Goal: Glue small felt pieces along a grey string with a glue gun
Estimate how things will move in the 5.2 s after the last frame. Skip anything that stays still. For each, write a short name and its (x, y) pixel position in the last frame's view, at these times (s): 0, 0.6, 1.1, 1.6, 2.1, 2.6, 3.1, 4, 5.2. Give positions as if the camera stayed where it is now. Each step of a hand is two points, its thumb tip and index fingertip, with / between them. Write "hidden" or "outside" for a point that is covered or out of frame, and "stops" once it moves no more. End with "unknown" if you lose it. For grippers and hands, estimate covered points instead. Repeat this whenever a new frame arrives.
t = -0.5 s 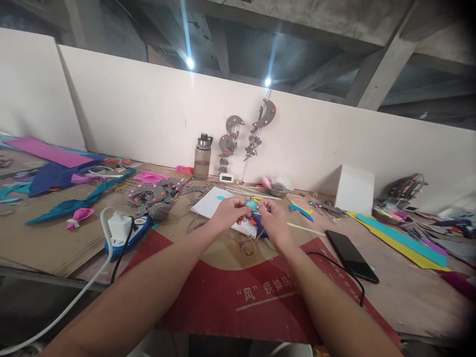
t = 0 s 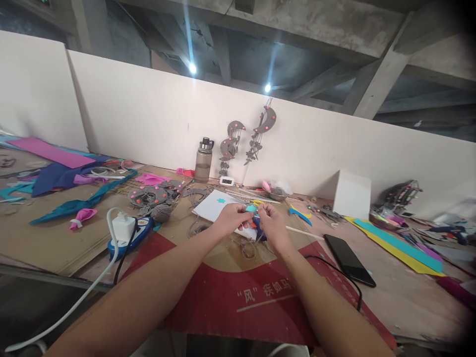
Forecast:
small teal felt piece: (251, 209) (263, 204) (257, 206) (255, 208) (252, 210) stops
grey string: (246, 238) (248, 207) (240, 202) (248, 208) (248, 232) (250, 239) stops
left hand: (254, 215)/(251, 220) (239, 194)/(238, 198) (222, 181)/(218, 196) (242, 205)/(242, 203) (246, 209)/(248, 206) (249, 210)/(251, 208) (248, 214)/(251, 211) (249, 212)/(247, 213) (251, 211)/(251, 210)
right hand: (257, 206)/(258, 212) (269, 201)/(272, 209) (264, 203)/(267, 212) unknown

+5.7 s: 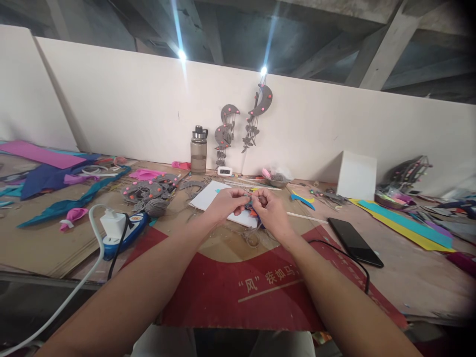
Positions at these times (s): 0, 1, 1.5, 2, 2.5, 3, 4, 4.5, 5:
small teal felt piece: (249, 201) (249, 201) (248, 200) (251, 199) (249, 200) (248, 197) (203, 168) (199, 161) (221, 171)
grey string: (251, 230) (250, 229) (250, 229) (251, 229) (250, 229) (249, 226) (226, 205) (227, 200) (233, 206)
blue glue gun: (254, 212) (254, 212) (254, 212) (254, 212) (254, 212) (254, 212) (254, 212) (251, 208) (266, 185)
left hand: (251, 199)/(249, 201) (248, 202)/(247, 202) (247, 202)/(247, 203) (250, 200)/(253, 199) (248, 199)/(249, 200) (245, 197)/(246, 198) (202, 166)/(197, 168) (197, 158)/(193, 167) (219, 167)/(216, 168)
right hand: (254, 198)/(252, 200) (252, 200)/(251, 202) (253, 200)/(252, 201) (255, 199)/(253, 199) (253, 198)/(251, 199) (254, 197)/(251, 196) (244, 209)/(244, 222) (253, 217)/(265, 222) (263, 200)/(264, 196)

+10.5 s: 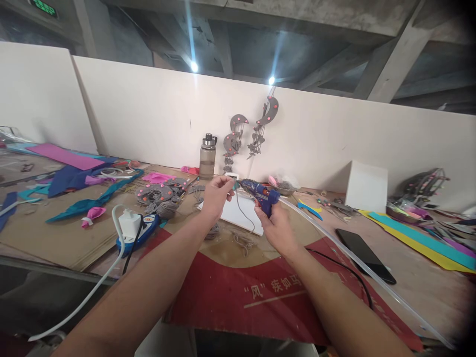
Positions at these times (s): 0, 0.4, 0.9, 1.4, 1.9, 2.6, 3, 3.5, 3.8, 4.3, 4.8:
small teal felt piece: (236, 184) (235, 184) (236, 184) (235, 184) (235, 185) (236, 184) (235, 183) (237, 188) (242, 191) (245, 195) (253, 198)
blue glue gun: (262, 193) (262, 193) (262, 193) (261, 193) (261, 194) (261, 193) (265, 191) (265, 204) (262, 210) (258, 213) (258, 213)
left hand: (235, 181)/(233, 184) (235, 181)/(232, 183) (236, 181)/(233, 183) (235, 181)/(232, 183) (236, 181)/(233, 183) (236, 180)/(233, 182) (235, 180)/(232, 182) (238, 184)/(235, 186) (240, 188)/(238, 191) (244, 192)/(241, 191) (251, 195)/(251, 196)
right hand: (258, 207)/(257, 203) (258, 207)/(259, 200) (258, 207)/(257, 202) (258, 208)/(257, 202) (258, 207)/(257, 202) (257, 208)/(257, 203) (259, 206)/(260, 202) (260, 211)/(265, 214) (262, 214)/(265, 223) (265, 202)/(266, 203) (255, 197)/(261, 191)

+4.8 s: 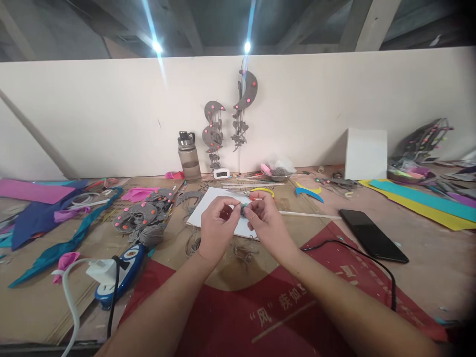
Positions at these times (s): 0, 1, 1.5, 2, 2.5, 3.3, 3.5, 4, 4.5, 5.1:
small teal felt piece: (243, 209) (250, 209) (246, 212) (247, 212) (249, 213) (251, 210) (250, 211) (234, 204) (193, 185) (200, 188)
grey string: (244, 240) (246, 240) (247, 241) (250, 239) (249, 240) (252, 237) (252, 238) (242, 223) (206, 230) (225, 221)
left hand: (240, 207)/(240, 206) (247, 208)/(243, 210) (246, 209)/(244, 210) (247, 211)/(246, 212) (248, 210)/(247, 213) (250, 211)/(251, 209) (249, 210)/(249, 212) (233, 200)/(230, 202) (192, 184)/(189, 186) (198, 184)/(193, 191)
right hand: (245, 209)/(251, 197) (254, 211)/(257, 200) (251, 209)/(252, 213) (250, 210)/(251, 210) (250, 211)/(252, 213) (255, 208)/(255, 213) (252, 209)/(253, 214) (247, 214)/(245, 218) (220, 268)/(221, 267) (257, 219)/(268, 223)

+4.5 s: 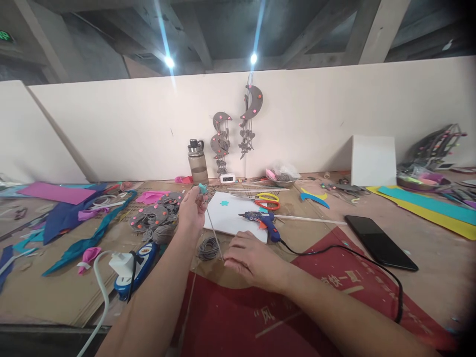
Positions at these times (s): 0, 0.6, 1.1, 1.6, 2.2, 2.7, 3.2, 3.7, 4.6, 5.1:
small teal felt piece: (202, 188) (209, 191) (219, 194) (225, 198) (229, 199) (228, 199) (228, 199) (228, 198) (236, 202) (234, 200)
grey string: (213, 231) (231, 222) (233, 225) (239, 230) (239, 233) (238, 232) (238, 233) (238, 233) (240, 233) (242, 241)
blue glue gun: (264, 221) (262, 220) (266, 201) (261, 199) (257, 204) (258, 204) (257, 205) hidden hidden (242, 221)
left hand: (202, 187)/(199, 189) (207, 188)/(202, 194) (218, 191)/(217, 194) (224, 194)/(223, 195) (226, 195)/(226, 197) (226, 196)/(225, 197) (226, 196)/(225, 197) (225, 195)/(224, 197) (231, 203)/(233, 201) (232, 198)/(232, 199)
right hand: (227, 264)/(227, 264) (262, 222)/(272, 227) (267, 214)/(267, 212) (260, 213)/(260, 203) (256, 218)/(256, 208) stops

